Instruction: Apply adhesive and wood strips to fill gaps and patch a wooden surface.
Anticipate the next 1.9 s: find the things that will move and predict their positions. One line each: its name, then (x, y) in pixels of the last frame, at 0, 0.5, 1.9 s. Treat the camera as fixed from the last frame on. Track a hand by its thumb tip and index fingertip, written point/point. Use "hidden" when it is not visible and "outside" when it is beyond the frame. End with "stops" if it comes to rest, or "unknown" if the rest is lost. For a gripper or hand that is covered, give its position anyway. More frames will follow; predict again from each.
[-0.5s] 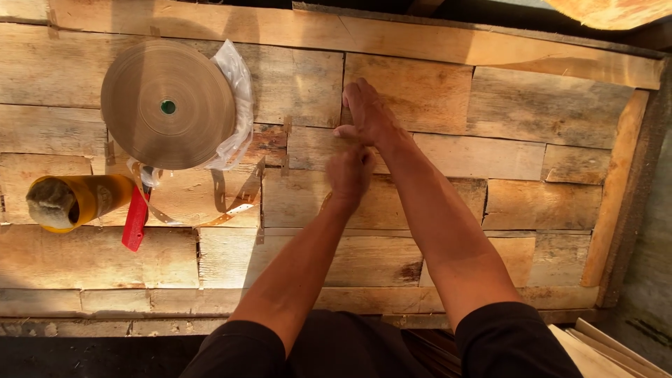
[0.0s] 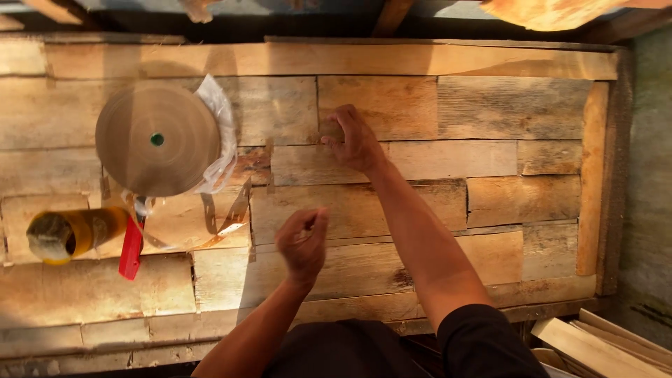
small strip of brown adhesive tape: (313, 219) (308, 236) (331, 211)
left hand: (325, 210)/(326, 214) (305, 230)/(306, 230) (331, 219)/(333, 216)
right hand: (326, 137)/(333, 118) (406, 130)/(439, 110) (332, 214)/(329, 206)

